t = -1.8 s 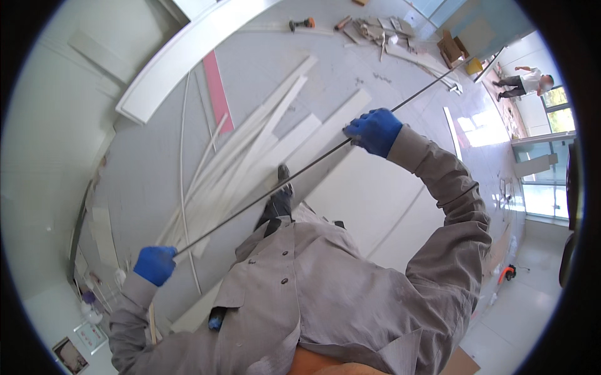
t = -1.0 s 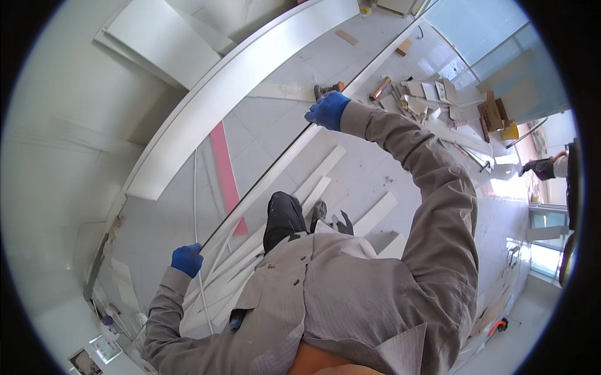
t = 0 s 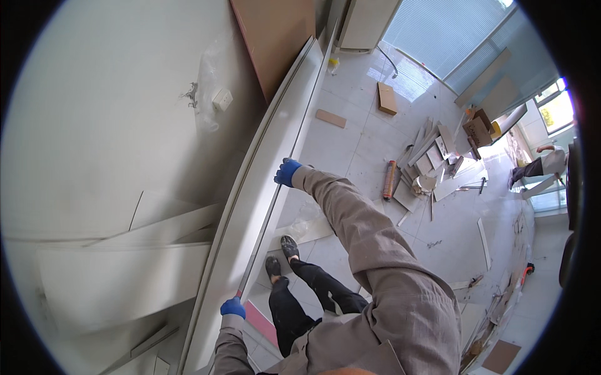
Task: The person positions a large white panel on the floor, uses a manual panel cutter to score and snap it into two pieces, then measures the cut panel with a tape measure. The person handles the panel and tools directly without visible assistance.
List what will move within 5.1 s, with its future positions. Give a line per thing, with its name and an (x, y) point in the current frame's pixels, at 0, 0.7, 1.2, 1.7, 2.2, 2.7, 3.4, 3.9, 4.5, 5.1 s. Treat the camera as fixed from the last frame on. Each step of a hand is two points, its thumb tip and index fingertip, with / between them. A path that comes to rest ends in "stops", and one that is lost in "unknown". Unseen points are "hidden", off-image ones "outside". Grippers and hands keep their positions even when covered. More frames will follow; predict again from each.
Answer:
long narrow white panel: (275, 199) (259, 202) (245, 171) (251, 246) stops
wooden hand plane: (474, 280) (474, 280) (474, 280) (474, 280) (474, 280) (474, 280) (474, 280) (474, 280) (491, 282) (508, 300)
left hand: (239, 305)/(238, 302) (216, 269)/(213, 267) (252, 299)/(249, 285) (260, 234)/(258, 225) (371, 210)/(369, 207) (458, 202)/(455, 199) (497, 269)/(495, 266) (477, 277)/(475, 272) (492, 280)/(489, 281) (512, 291)/(508, 294)
right hand: (281, 179)/(283, 181) (302, 221)/(303, 217) (331, 264)/(332, 265) (322, 322)/(318, 323) (365, 317)/(361, 317) (405, 292)/(399, 293) (494, 284)/(492, 285) (494, 277)/(492, 279) (498, 278)/(491, 280) (517, 285)/(508, 292)

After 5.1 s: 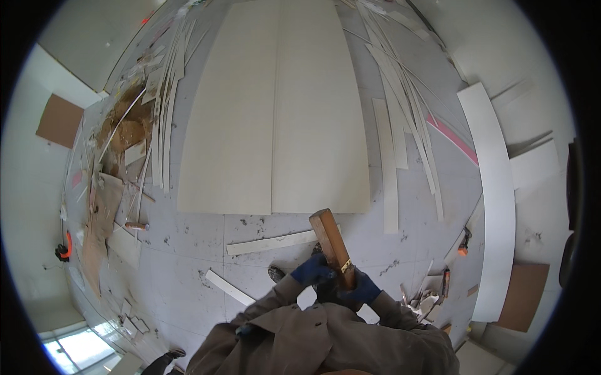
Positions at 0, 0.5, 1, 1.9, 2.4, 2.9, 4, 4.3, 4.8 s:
large wide white panel: (232, 108) (232, 108) (232, 108) (232, 108) (232, 108) (232, 108) (232, 108) (265, 25) (262, 28)
wooden hand plane: (334, 248) (410, 164) (381, 87) outside outside outside outside (277, 1) outside
left hand: (332, 271)/(337, 261) (390, 212)/(381, 185) (383, 83)/(383, 89) outside outside outside (277, 8)/(278, 8) (279, 19)/(282, 22) (280, 21)/(283, 24)
right hand: (339, 290)/(344, 265) (406, 199)/(425, 177) (385, 102)/(395, 88) outside outside outside outside (278, 1)/(279, 1) outside

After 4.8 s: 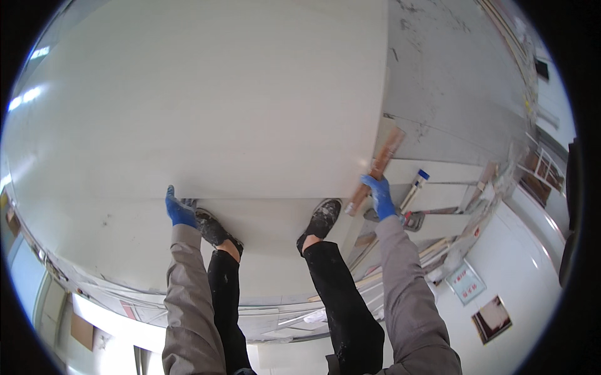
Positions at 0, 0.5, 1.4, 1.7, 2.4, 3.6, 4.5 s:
large wide white panel: (197, 108) (116, 164) hidden hidden hidden hidden hidden
wooden hand plane: (376, 171) (406, 179) (499, 154) (498, 132) (533, 85) (550, 96) (535, 104)
left hand: (170, 186)/(179, 185) (152, 205)/(159, 199) (30, 176)/(43, 201) unknown
right hand: (364, 178)/(366, 174) (399, 190)/(398, 182) (504, 142)/(488, 149) (498, 124)/(485, 129) (532, 65)/(516, 78) (546, 74)/(537, 87) (532, 87)/(522, 108)

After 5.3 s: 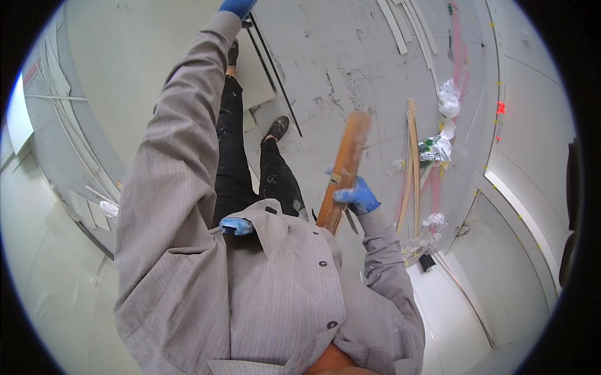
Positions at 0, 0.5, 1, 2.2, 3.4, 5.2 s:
wooden hand plane: (343, 174) (302, 143) (293, 123) (281, 116) (263, 59) hidden
left hand: (257, 1)/(250, 4) outside/(248, 4) (295, 70)/(265, 55) (288, 81)/(264, 70) (271, 31)/(248, 23) unknown
right hand: (337, 193)/(334, 168) (295, 162)/(317, 132) (283, 144)/(306, 111) (294, 135)/(291, 114) (272, 89)/(276, 70) unknown

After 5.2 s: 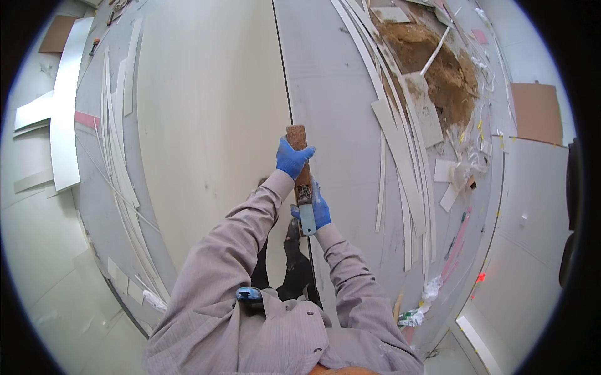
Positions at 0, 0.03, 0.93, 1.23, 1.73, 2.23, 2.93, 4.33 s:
large wide white panel: (287, 103) (287, 103) (287, 103) (287, 103) (287, 103) (287, 103) (287, 103) outside
wooden hand plane: (301, 174) (300, 167) (276, 12) outside outside outside outside outside
left hand: (312, 148)/(297, 139) (311, 140)/(296, 131) outside outside outside outside outside outside
right hand: (293, 208)/(313, 178) (292, 201)/(312, 171) (266, 27)/(286, 17) outside outside outside outside outside

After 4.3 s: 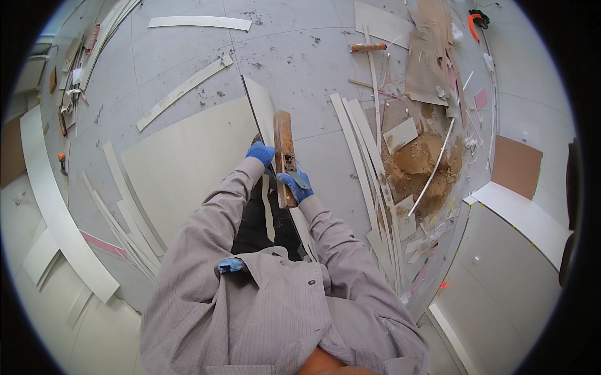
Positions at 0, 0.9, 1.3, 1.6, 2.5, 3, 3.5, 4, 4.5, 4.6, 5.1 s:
large wide white panel: (296, 220) (312, 212) (316, 217) (326, 246) (329, 308) (335, 327) (335, 330) (334, 331) (334, 339) (338, 339) (337, 347)
wooden hand plane: (285, 159) (364, 247) (351, 308) (301, 336) (256, 343) (248, 346) (290, 367) (310, 370) (342, 362) (345, 358) (342, 355)
left hand: (271, 149)/(266, 151) (301, 186)/(301, 183) (304, 181)/(301, 178) (321, 225)/(322, 220) (329, 301)/(330, 297) (337, 326)/(340, 323) (337, 331)/(339, 328) (334, 332)/(333, 330) (333, 341)/(334, 339) (336, 341)/(336, 340) (339, 347)/(340, 346)
right hand: (280, 175)/(287, 165) (357, 255)/(363, 252) (347, 306)/(347, 307) (296, 335)/(294, 332) (255, 345)/(253, 341) (249, 345)/(247, 343) (290, 369)/(288, 366) (309, 372)/(308, 370) (336, 367)/(343, 363) (340, 364)/(347, 360) (340, 359)/(345, 355)

